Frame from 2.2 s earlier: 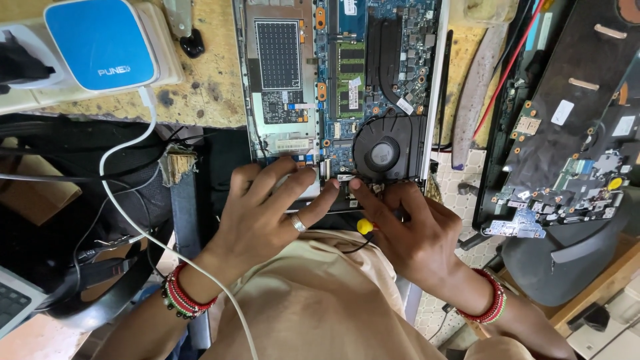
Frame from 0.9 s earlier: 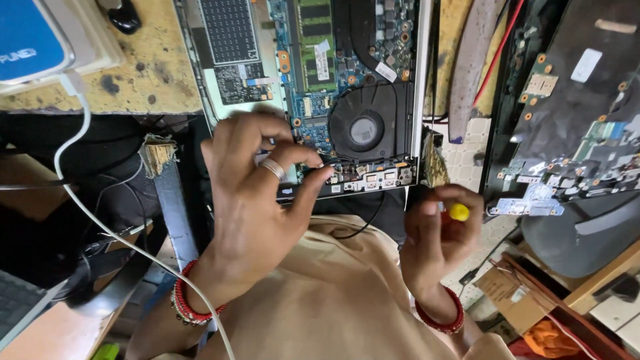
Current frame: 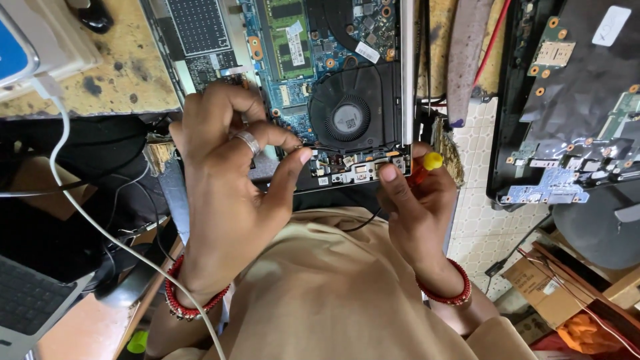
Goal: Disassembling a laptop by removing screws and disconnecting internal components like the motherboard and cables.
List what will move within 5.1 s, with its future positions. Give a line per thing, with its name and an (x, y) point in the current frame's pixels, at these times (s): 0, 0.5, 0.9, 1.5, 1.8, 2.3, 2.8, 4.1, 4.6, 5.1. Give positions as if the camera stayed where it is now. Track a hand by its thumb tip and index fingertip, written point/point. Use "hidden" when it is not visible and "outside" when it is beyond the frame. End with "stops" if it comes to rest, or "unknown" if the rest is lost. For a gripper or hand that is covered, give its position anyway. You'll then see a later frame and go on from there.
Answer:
red and yellow screwdriver: (424, 168) (424, 167) (423, 169) (421, 174) (423, 173) (420, 175) (418, 172) (403, 223) (362, 176) (408, 174)
left hand: (309, 149)/(295, 151) (307, 149)/(293, 147) (318, 154)/(291, 151) (301, 152)/(282, 139) (296, 154)/(290, 163) (283, 159)/(295, 163) (293, 168)/(299, 165) (303, 137)/(291, 141) (297, 143)/(288, 143) (285, 148)/(300, 153)
right hand: (386, 167)/(400, 163) (386, 167)/(401, 163) (384, 167)/(400, 168) (383, 169)/(402, 156) (386, 169)/(409, 155) (386, 170)/(406, 159) (383, 171)/(406, 157) (385, 200)/(377, 193) (351, 161)/(324, 144) (366, 167)/(382, 158)

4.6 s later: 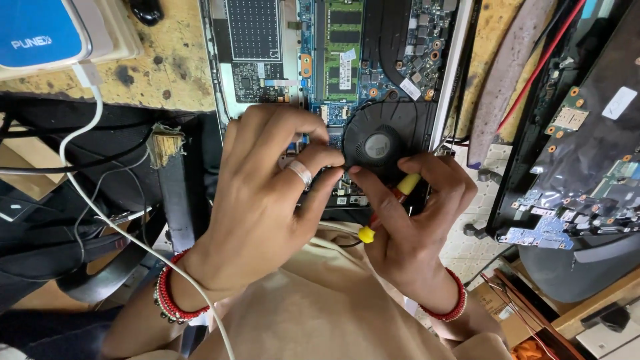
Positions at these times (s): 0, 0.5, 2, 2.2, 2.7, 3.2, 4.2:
red and yellow screwdriver: (392, 203) (441, 209) (433, 207) (432, 208) (420, 219) (433, 220) (428, 217)
left hand: (340, 164)/(331, 163) (324, 166)/(341, 175) (356, 208)/(339, 167) (355, 208)/(339, 167) (357, 213)/(335, 159) (342, 157)/(330, 159) (343, 149)/(325, 157)
right hand: (383, 187)/(358, 166) (399, 195)/(416, 189) (388, 193)/(402, 186) (387, 194)/(402, 188) (382, 191)/(397, 190) (395, 205)/(414, 198) (387, 197)/(407, 193)

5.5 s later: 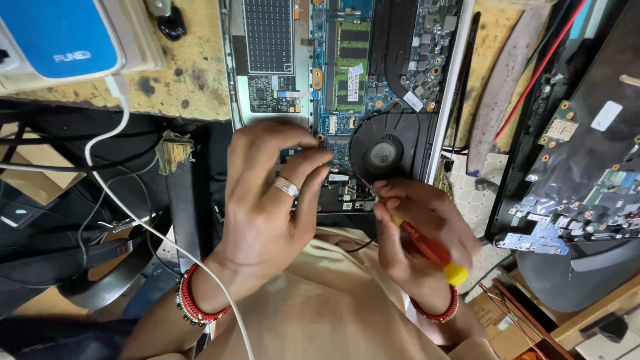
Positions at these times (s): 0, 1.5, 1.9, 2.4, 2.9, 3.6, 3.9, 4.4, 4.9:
red and yellow screwdriver: (415, 237) (437, 239) (462, 254) (468, 259) (458, 262) (469, 258) (481, 257) (526, 202) (529, 153)
left hand: (324, 165)/(327, 156) (360, 231)/(363, 196) (346, 205)/(364, 194) (347, 205)/(364, 195) (340, 207)/(361, 197) (340, 210)/(362, 201) (341, 205)/(355, 202) (340, 207)/(350, 204) (331, 209)/(343, 198)
right hand: (381, 203)/(388, 202) (400, 217)/(400, 216) (427, 231)/(421, 224) (436, 226)/(430, 225) (437, 223)/(432, 231) (441, 225)/(444, 230) (456, 212)/(459, 226) (480, 178)/(533, 182) (492, 129)/(616, 141)

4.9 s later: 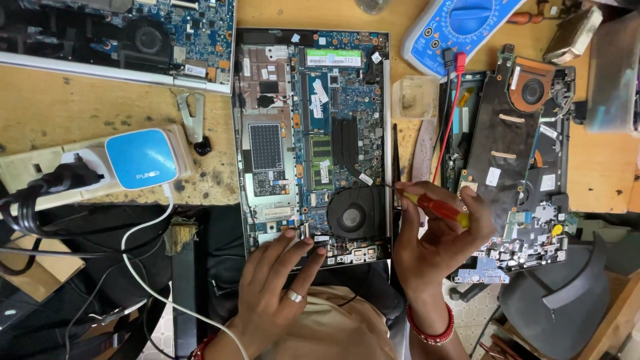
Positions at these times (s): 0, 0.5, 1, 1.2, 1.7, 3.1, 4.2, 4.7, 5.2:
red and yellow screwdriver: (430, 205) (425, 204) (414, 199) (414, 197) (438, 221) (428, 189) (424, 190) stops
left hand: (315, 261)/(323, 251) (313, 261)/(322, 251) (317, 263)/(324, 257) (316, 263)/(323, 256) (303, 263)/(297, 215) (281, 100)/(281, 95) (281, 91)/(279, 94) stops
right hand: (411, 193)/(462, 194) (406, 198)/(439, 197) (392, 192)/(425, 195) (389, 188)/(423, 189) (407, 194)/(463, 208) (411, 186)/(435, 169) (409, 186)/(430, 170) (404, 186)/(425, 170) (405, 185)/(424, 169)

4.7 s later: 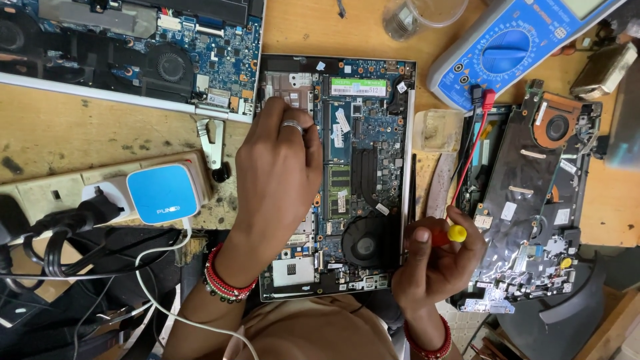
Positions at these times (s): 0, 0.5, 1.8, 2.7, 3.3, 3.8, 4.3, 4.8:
red and yellow screwdriver: (443, 236) (442, 235) (437, 238) (435, 242) (469, 241) (508, 239) (465, 85) (449, 79)
left hand: (307, 127)/(304, 129) (306, 129)/(307, 127) (319, 127)/(308, 131) (312, 164)/(311, 150) unknown

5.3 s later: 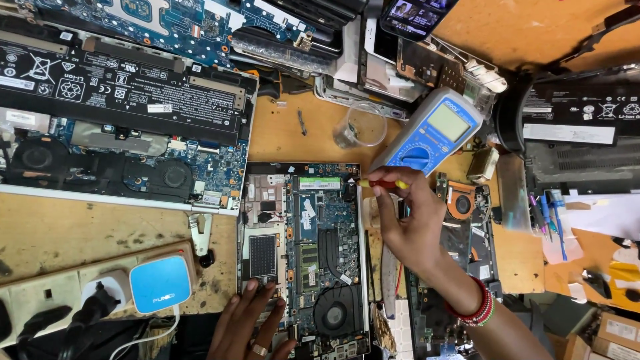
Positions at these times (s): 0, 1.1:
right hand: (378, 186)/(382, 177) (358, 183)/(371, 182)

